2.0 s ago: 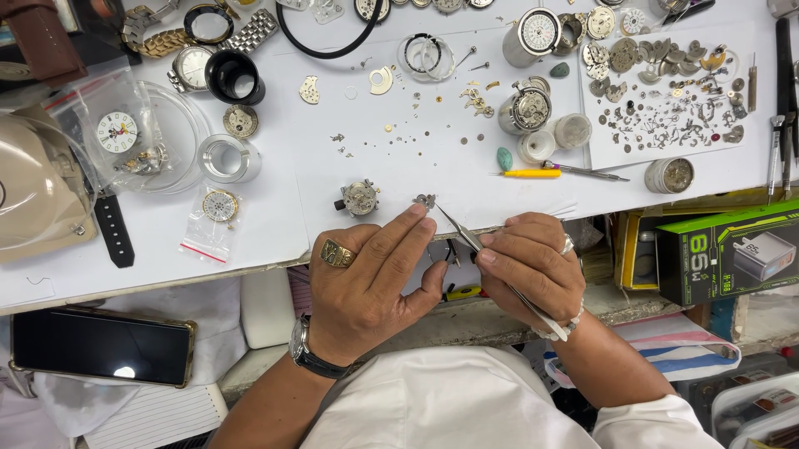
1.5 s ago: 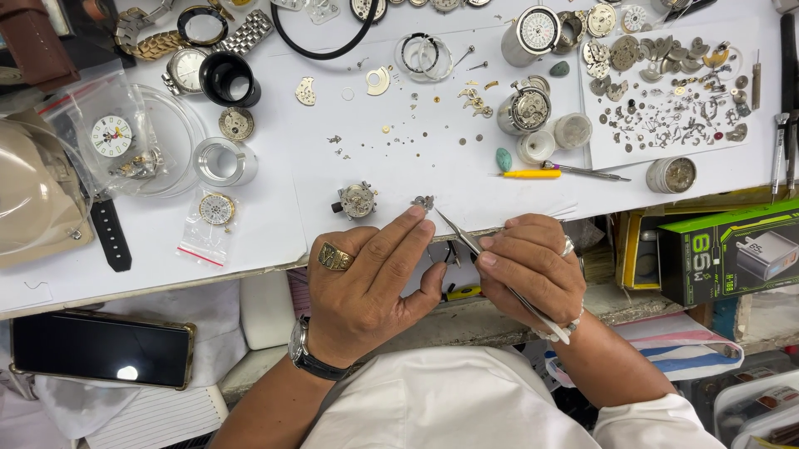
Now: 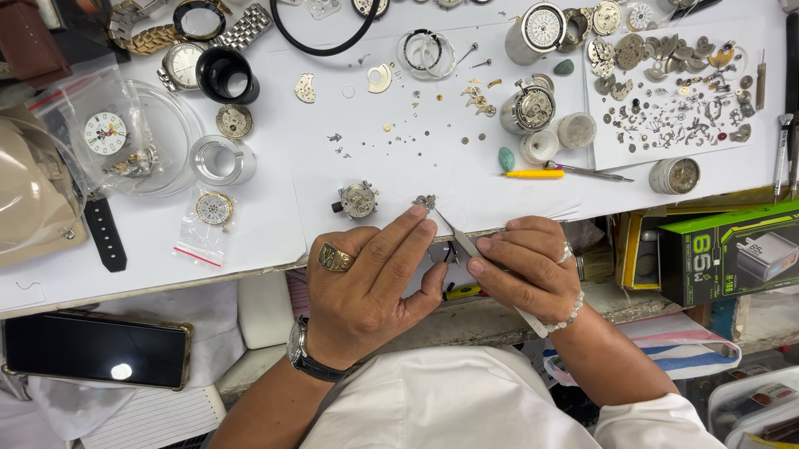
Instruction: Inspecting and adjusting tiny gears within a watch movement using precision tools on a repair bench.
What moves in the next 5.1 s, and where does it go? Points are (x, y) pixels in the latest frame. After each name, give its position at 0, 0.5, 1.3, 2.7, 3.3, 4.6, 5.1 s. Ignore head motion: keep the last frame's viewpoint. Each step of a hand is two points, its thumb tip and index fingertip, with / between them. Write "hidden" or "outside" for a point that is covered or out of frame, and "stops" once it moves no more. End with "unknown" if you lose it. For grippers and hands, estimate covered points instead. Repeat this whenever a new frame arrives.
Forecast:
steel tweezers: (491, 271) (494, 273) (495, 274) (495, 274) (498, 271) (496, 273) (515, 240)
right hand: (473, 268)/(466, 274) (474, 266)/(469, 275) (471, 262)/(469, 272) (469, 257)/(468, 267) (482, 257)/(476, 262) (477, 256)/(471, 258) (495, 225)/(498, 208)

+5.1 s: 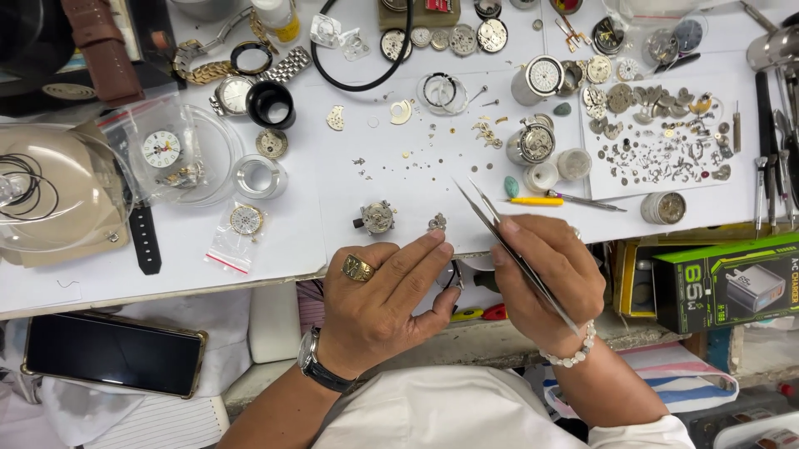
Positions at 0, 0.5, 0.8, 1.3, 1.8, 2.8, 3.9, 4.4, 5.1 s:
steel tweezers: (518, 257) (509, 239) (512, 240) (498, 234) (495, 232) (486, 235) (489, 224) (476, 224) (492, 215)
left hand: (458, 285)/(458, 250) (452, 277)/(449, 250) (452, 278)/(448, 251) (448, 274)/(447, 251) (447, 272)/(447, 247) (448, 275)/(447, 249) stops
right hand: (500, 244)/(503, 228) (494, 231)/(499, 220) (496, 229)/(501, 220) (478, 222)/(478, 215) (476, 219)/(476, 217) (468, 223)/(469, 218) (473, 211)/(477, 206) (460, 212)/(464, 205) (481, 207)/(483, 197)

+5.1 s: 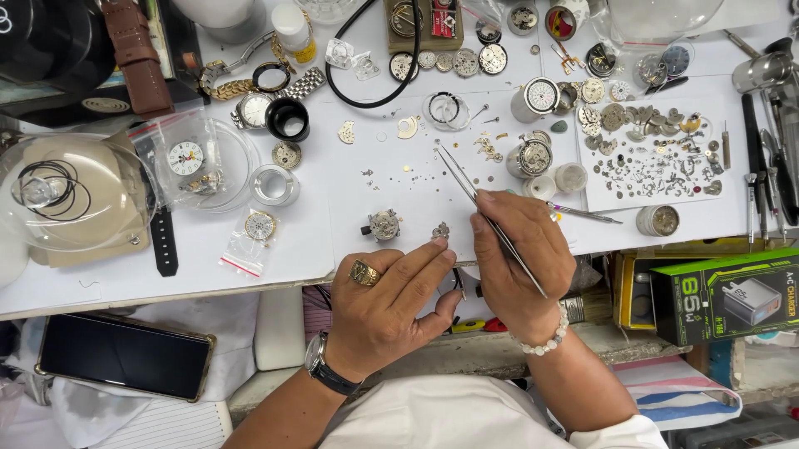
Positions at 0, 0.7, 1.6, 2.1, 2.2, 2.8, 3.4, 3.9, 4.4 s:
steel tweezers: (492, 222) (486, 242) (491, 242) (534, 277) (533, 276) (529, 274) (534, 279) (527, 283) (527, 283)
right hand: (481, 215)/(483, 205) (475, 231)/(475, 227) (479, 229)/(478, 227) (520, 263)/(519, 264) (520, 262)/(518, 262) (515, 259)/(514, 262) (521, 262)/(518, 265) (512, 265)/(511, 269) (512, 266)/(511, 269)

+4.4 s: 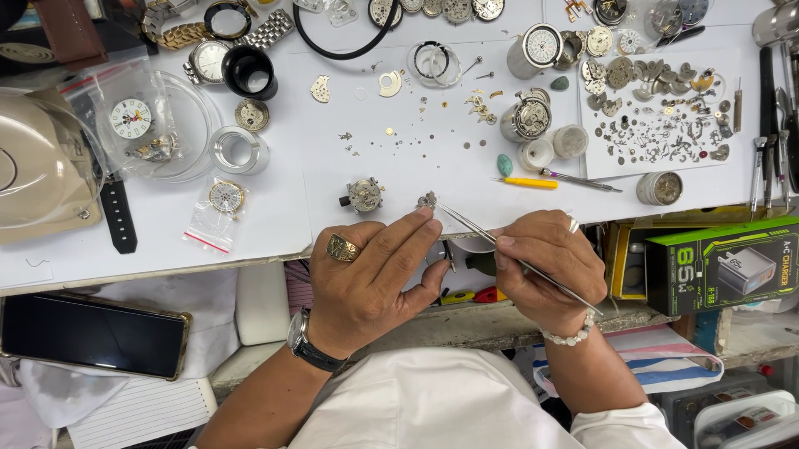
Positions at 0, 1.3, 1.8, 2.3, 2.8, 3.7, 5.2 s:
steel tweezers: (519, 258) (526, 256) (382, 393) (336, 356) (369, 292) stops
precision screwdriver with purple band: (581, 181) (581, 181) (581, 181) (587, 188) (503, 193) (472, 199) (471, 201)
left hand: (441, 251)/(436, 225) (444, 257)/(440, 230) (435, 309)/(449, 284) (386, 305)/(395, 289) (410, 249)/(397, 252) (408, 250)/(409, 250) (404, 251)/(410, 251)
right hand: (504, 239)/(503, 244) (508, 248)/(511, 242) (560, 257)/(548, 257) (576, 179)/(585, 183) (493, 201)/(553, 174) (458, 209)/(488, 179) (450, 215)/(473, 193)

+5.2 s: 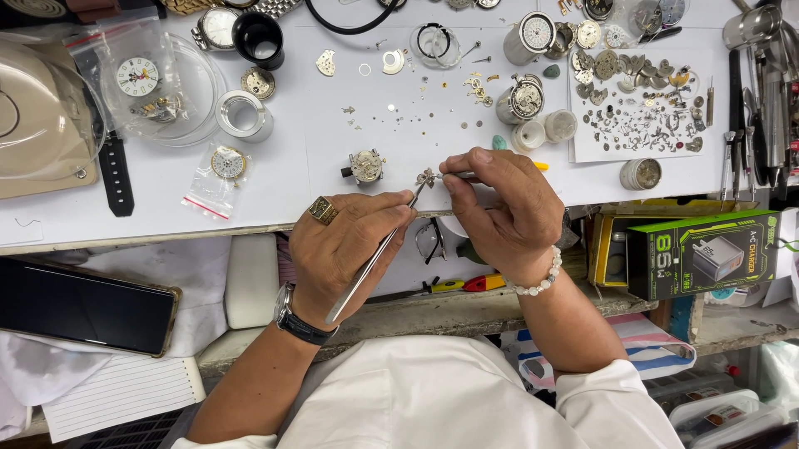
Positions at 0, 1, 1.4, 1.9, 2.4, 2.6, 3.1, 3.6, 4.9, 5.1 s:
right hand: (452, 185)/(477, 158) (460, 178)/(483, 147) (459, 180)/(478, 155) (466, 184)/(489, 157) (462, 185)/(479, 164) (459, 187)/(470, 169) (459, 187)/(467, 171) (458, 188)/(462, 173) (464, 185)/(478, 165) (463, 183)/(475, 163)

